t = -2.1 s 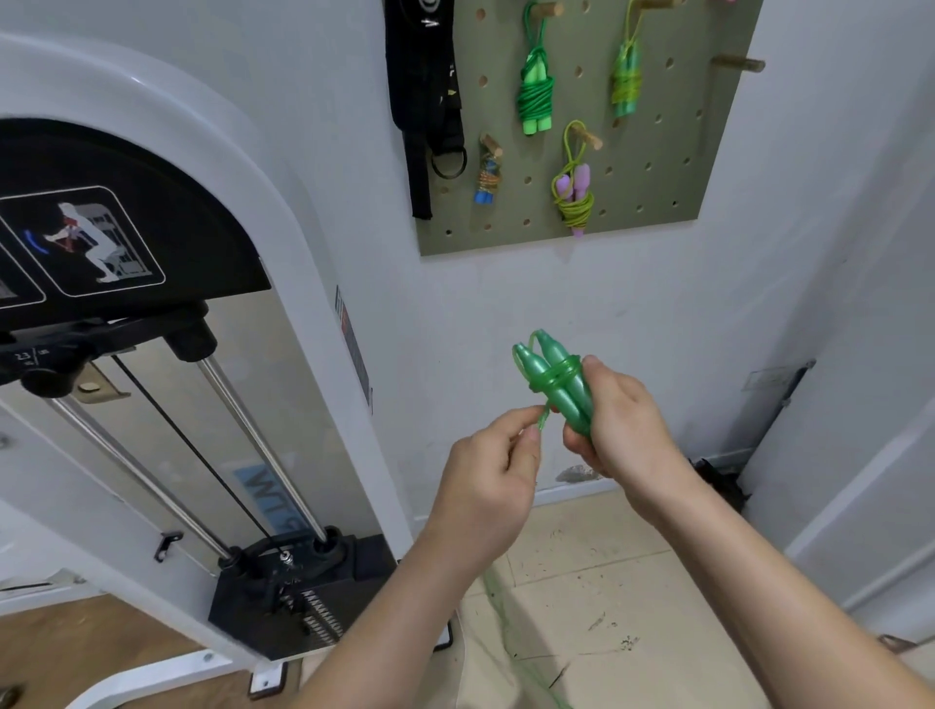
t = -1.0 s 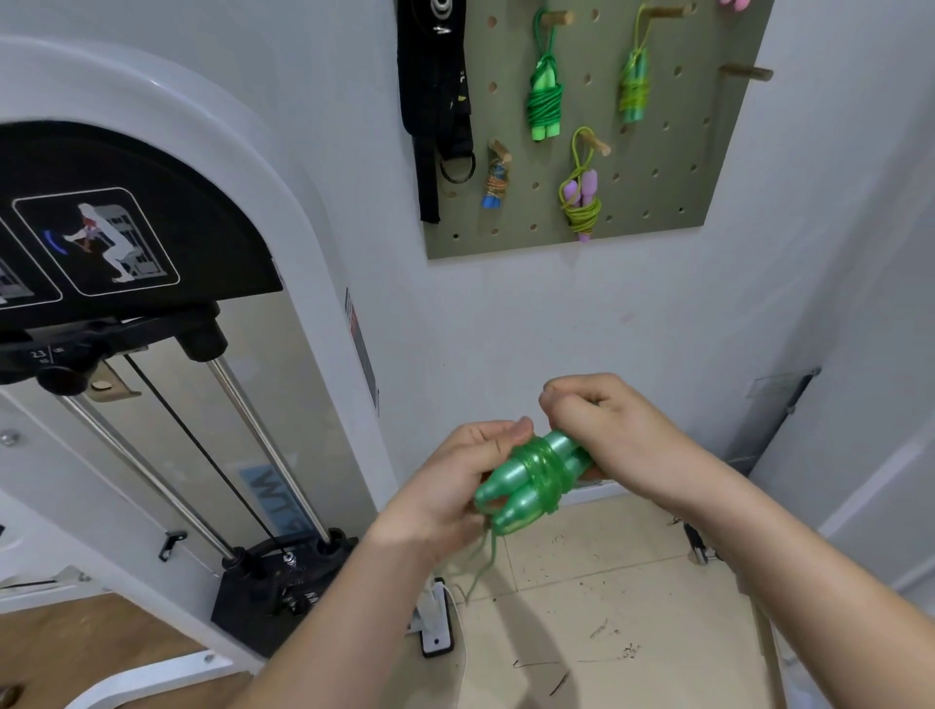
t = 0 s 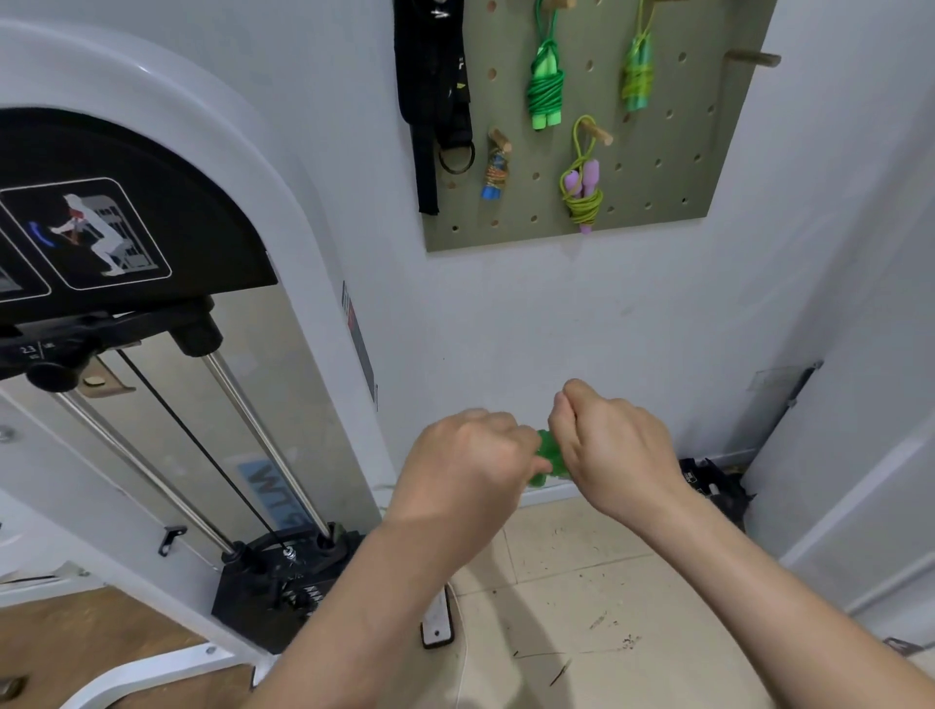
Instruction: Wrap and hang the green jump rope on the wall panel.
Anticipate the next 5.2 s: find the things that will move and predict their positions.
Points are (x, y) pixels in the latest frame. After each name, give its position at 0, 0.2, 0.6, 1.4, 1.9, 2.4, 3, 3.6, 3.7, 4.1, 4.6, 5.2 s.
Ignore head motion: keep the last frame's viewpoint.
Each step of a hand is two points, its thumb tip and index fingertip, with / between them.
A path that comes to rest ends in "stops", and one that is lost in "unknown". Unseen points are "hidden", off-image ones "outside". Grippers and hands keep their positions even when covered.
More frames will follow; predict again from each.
green jump rope with translucent green handles: (549, 453) (536, 489) (528, 483) (536, 426) (531, 498) (524, 488) (530, 417) (556, 460) (553, 467) (556, 487) (560, 407) (574, 427)
left hand: (544, 469)/(511, 480) (541, 444)/(534, 456) (541, 423)/(542, 470) (553, 482)/(551, 510) (554, 455)/(536, 467) (556, 420)/(555, 453) (537, 450)/(533, 456) (536, 513)/(520, 513) (549, 459)/(520, 470) (555, 457)/(550, 452) (532, 426)/(555, 445) (545, 527)/(550, 515)
right hand: (560, 395)/(578, 421) (534, 411)/(567, 445) (521, 400)/(551, 432) (582, 373)/(578, 407) (528, 403)/(549, 452) (522, 387)/(546, 441) (566, 373)/(575, 396) (571, 394)/(581, 422) (568, 394)/(582, 419) (552, 382)/(584, 423) (596, 388)/(599, 405) (621, 367)/(619, 403)

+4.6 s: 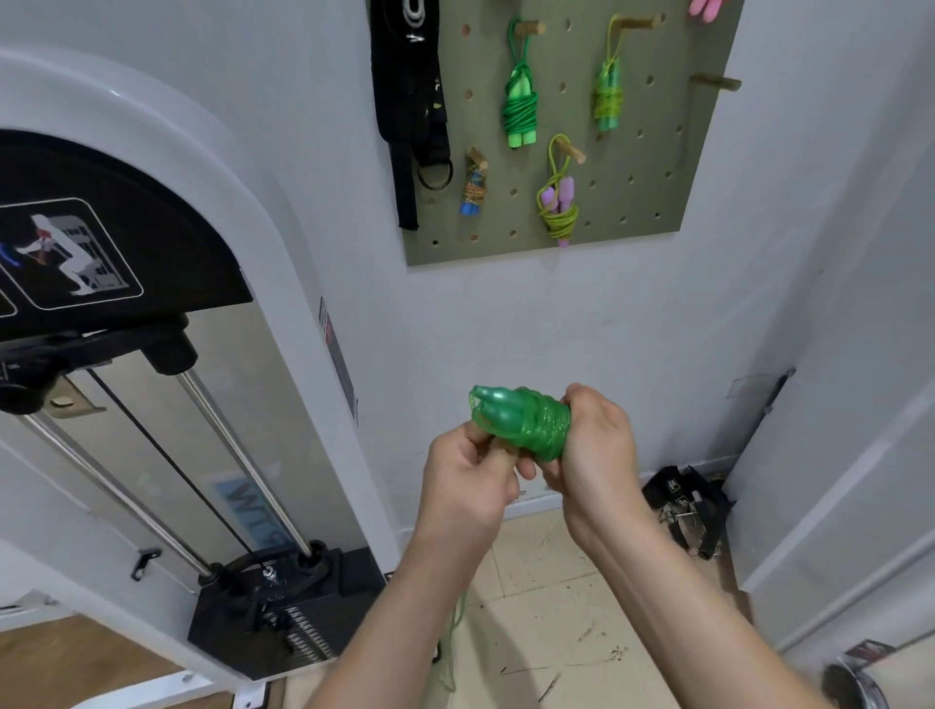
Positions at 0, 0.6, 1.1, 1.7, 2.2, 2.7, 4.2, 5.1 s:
green jump rope with translucent green handles: (532, 421) (546, 441) (534, 480) (542, 422) (564, 402) (542, 444) (540, 449) (527, 489)
left hand: (505, 440)/(525, 459) (519, 541)/(522, 528) (559, 436)/(553, 434) (559, 372)/(547, 423) (568, 478)/(570, 473) (551, 442)/(522, 464) (519, 451)/(500, 459) (513, 441)/(518, 445)
right hand: (567, 401)/(569, 418) (591, 380)/(590, 416) (551, 399)/(573, 435) (575, 364)/(581, 396) (630, 362)/(609, 381) (561, 386)/(570, 402) (558, 391)/(578, 426) (479, 469)/(476, 467)

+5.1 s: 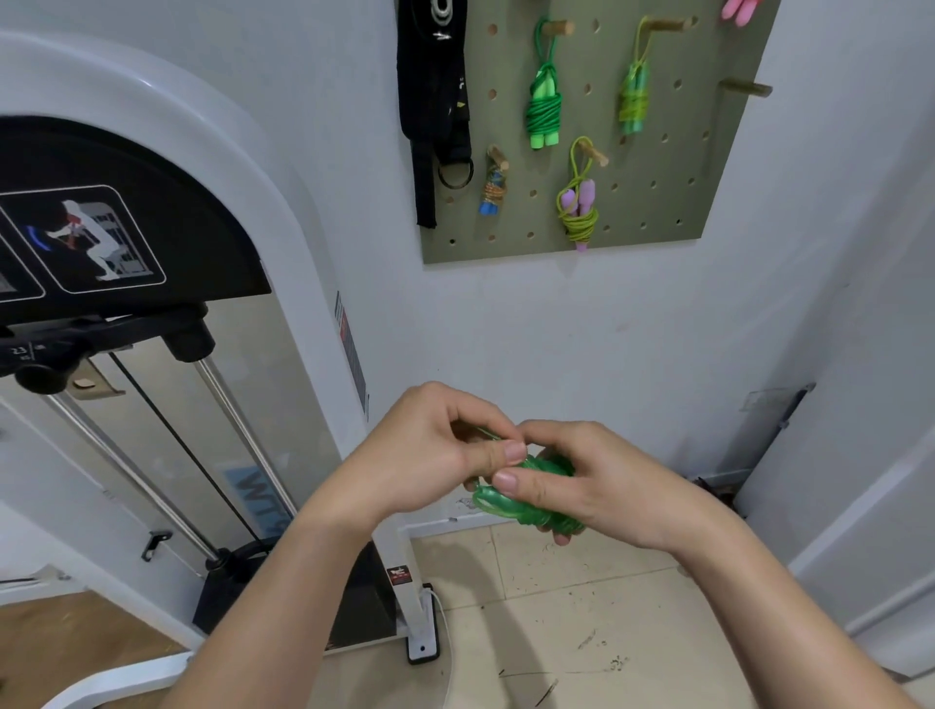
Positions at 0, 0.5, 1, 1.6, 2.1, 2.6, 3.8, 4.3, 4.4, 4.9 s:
green jump rope with translucent green handles: (538, 494) (562, 468) (540, 507) (541, 464) (563, 457) (571, 471) (548, 478) (536, 450) (535, 448) (549, 427)
left hand: (525, 445)/(530, 449) (532, 433)/(534, 421) (493, 389)/(505, 394) (489, 404)/(487, 418) (530, 439)/(525, 423) (536, 438)/(549, 424) (515, 424)/(530, 415) (530, 431)/(519, 428) (538, 432)/(522, 427) (552, 415)/(544, 438)
right hand: (490, 471)/(486, 469) (545, 403)/(528, 467) (496, 444)/(531, 508) (535, 398)/(581, 467) (549, 401)/(546, 436) (544, 417)/(539, 453) (540, 413)/(523, 451) (555, 418)/(547, 448) (554, 417)/(551, 449) (561, 408)/(564, 428)

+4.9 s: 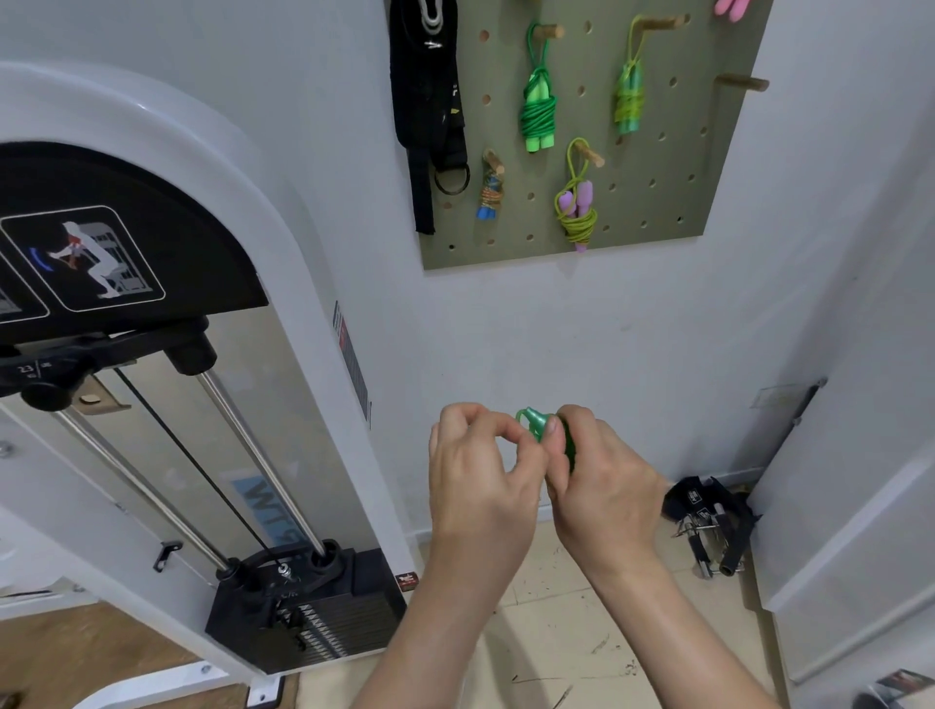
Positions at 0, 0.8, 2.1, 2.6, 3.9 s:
green jump rope with translucent green handles: (544, 433) (578, 413) (631, 338) (644, 227) (759, 120)
left hand: (545, 420)/(537, 445) (583, 420)/(577, 430) (583, 305)/(601, 286) (623, 187)/(642, 180) (764, 79)/(767, 82)
right hand: (556, 413)/(561, 433) (600, 397)/(592, 404) (622, 320)/(622, 330) (625, 196)/(634, 193) (760, 100)/(757, 99)

